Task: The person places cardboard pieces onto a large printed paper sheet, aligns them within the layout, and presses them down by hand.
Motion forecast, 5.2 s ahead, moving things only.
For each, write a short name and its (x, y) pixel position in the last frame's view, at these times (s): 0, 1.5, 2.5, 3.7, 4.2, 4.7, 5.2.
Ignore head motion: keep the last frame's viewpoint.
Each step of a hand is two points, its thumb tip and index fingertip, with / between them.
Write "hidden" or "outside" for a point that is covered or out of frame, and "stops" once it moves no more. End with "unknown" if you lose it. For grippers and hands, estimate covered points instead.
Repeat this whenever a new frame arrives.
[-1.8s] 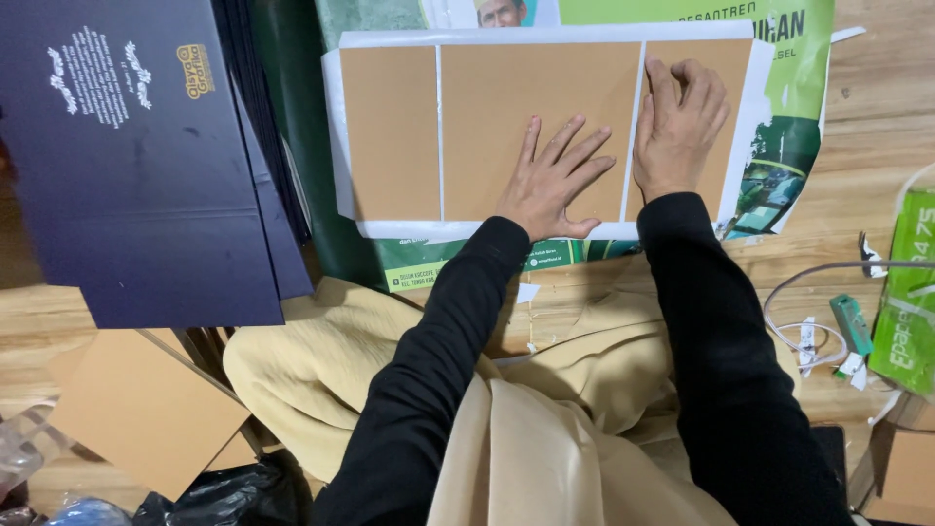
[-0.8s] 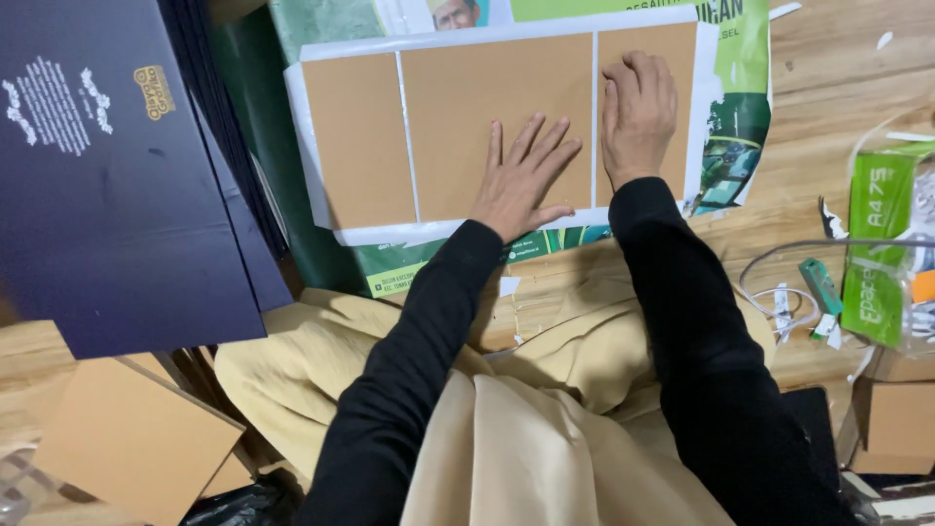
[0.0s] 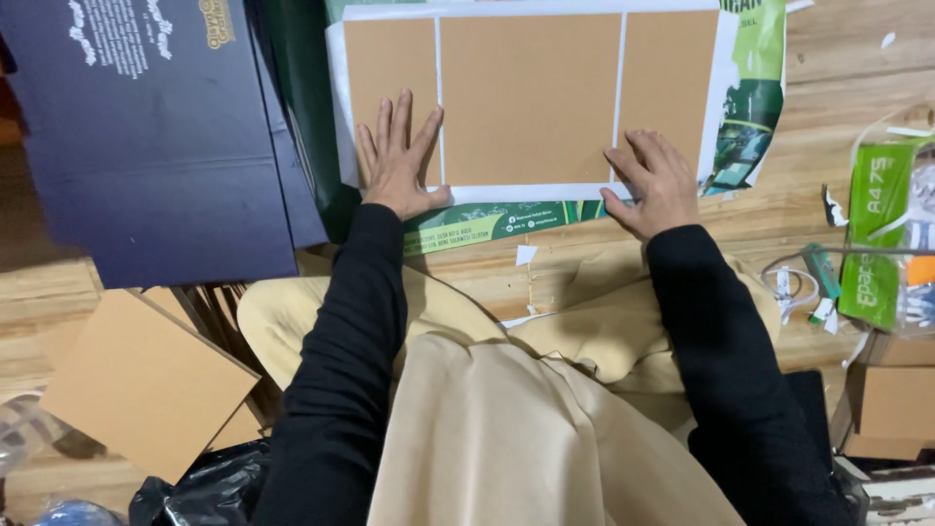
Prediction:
left hand: (445, 199)/(441, 113) (440, 198)/(448, 123) (446, 197)/(450, 124) (447, 194)/(453, 124) (450, 192)/(451, 119) (424, 86)/(429, 65) (426, 86)/(444, 56)
right hand: (606, 187)/(609, 153) (614, 180)/(616, 154) (612, 178)/(615, 153) (616, 180)/(618, 151) (615, 180)/(618, 164) (644, 94)/(634, 93) (641, 65)/(623, 54)

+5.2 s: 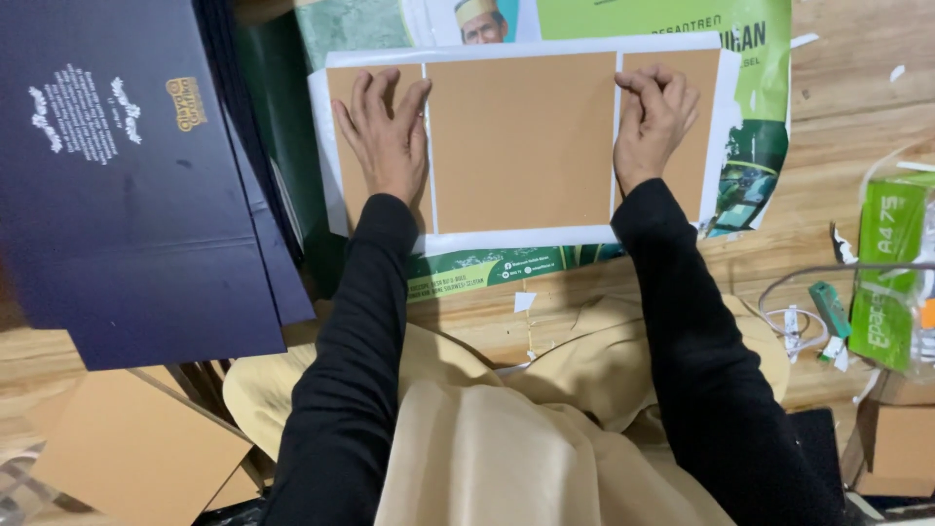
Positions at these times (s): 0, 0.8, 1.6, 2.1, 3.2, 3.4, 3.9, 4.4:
left hand: (411, 116)/(429, 86) (409, 120)/(434, 83) (409, 117)/(435, 81) (415, 113)/(437, 88) (433, 183)/(414, 156) (437, 185)/(414, 157) (437, 189)/(415, 160) (438, 192)/(411, 160)
right hand: (638, 88)/(618, 77) (643, 97)/(621, 80) (641, 90)/(617, 78) (638, 91)/(617, 91) (632, 183)/(622, 168) (632, 183)/(621, 170) (615, 196)/(616, 189) (610, 201)/(614, 188)

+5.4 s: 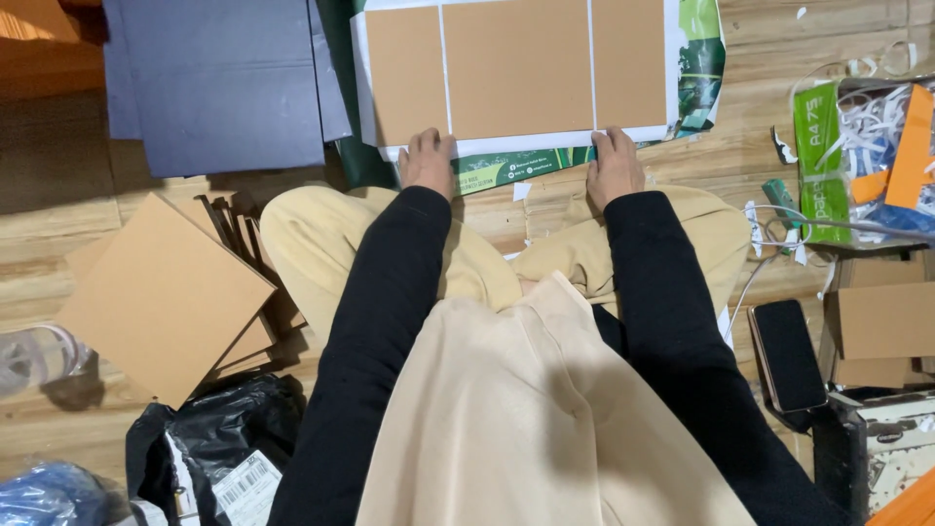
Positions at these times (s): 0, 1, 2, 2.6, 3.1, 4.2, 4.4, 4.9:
paper cover sheet with three cardboard panels: (519, 67) (519, 67) (514, 62) (512, 85) (510, 105) (504, 117) stops
left hand: (444, 170)/(450, 141) (460, 170)/(457, 137) (495, 140)/(480, 126) (521, 112)/(505, 60) (517, 112)/(505, 70) (514, 97)/(523, 44) (518, 88)/(508, 37) (475, 92)/(420, 49)
right hand: (593, 161)/(595, 136) (591, 161)/(586, 131) (571, 142)/(568, 126) (588, 78)/(628, 38) (592, 97)/(616, 61) (573, 79)/(554, 37) (566, 73)/(570, 36) (580, 76)/(635, 37)

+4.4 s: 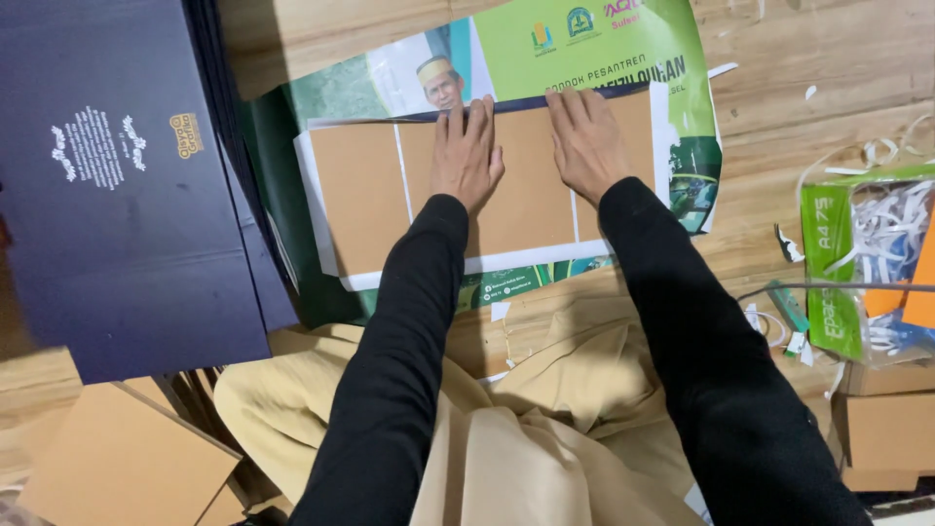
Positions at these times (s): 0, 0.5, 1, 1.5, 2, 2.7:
paper cover sheet with three cardboard panels: (486, 183) (486, 184) (487, 182) (486, 185) (493, 199) (525, 135)
left hand: (499, 145)/(482, 92) (450, 155)/(382, 116) (430, 145)/(409, 106) (472, 165)/(419, 112) (454, 161)/(432, 111) (440, 204)/(435, 195)
right hand: (552, 131)/(554, 89) (568, 130)/(630, 82) (579, 124)/(605, 81) (586, 85)/(618, 106) (610, 138)/(602, 141) (663, 126)/(656, 108)

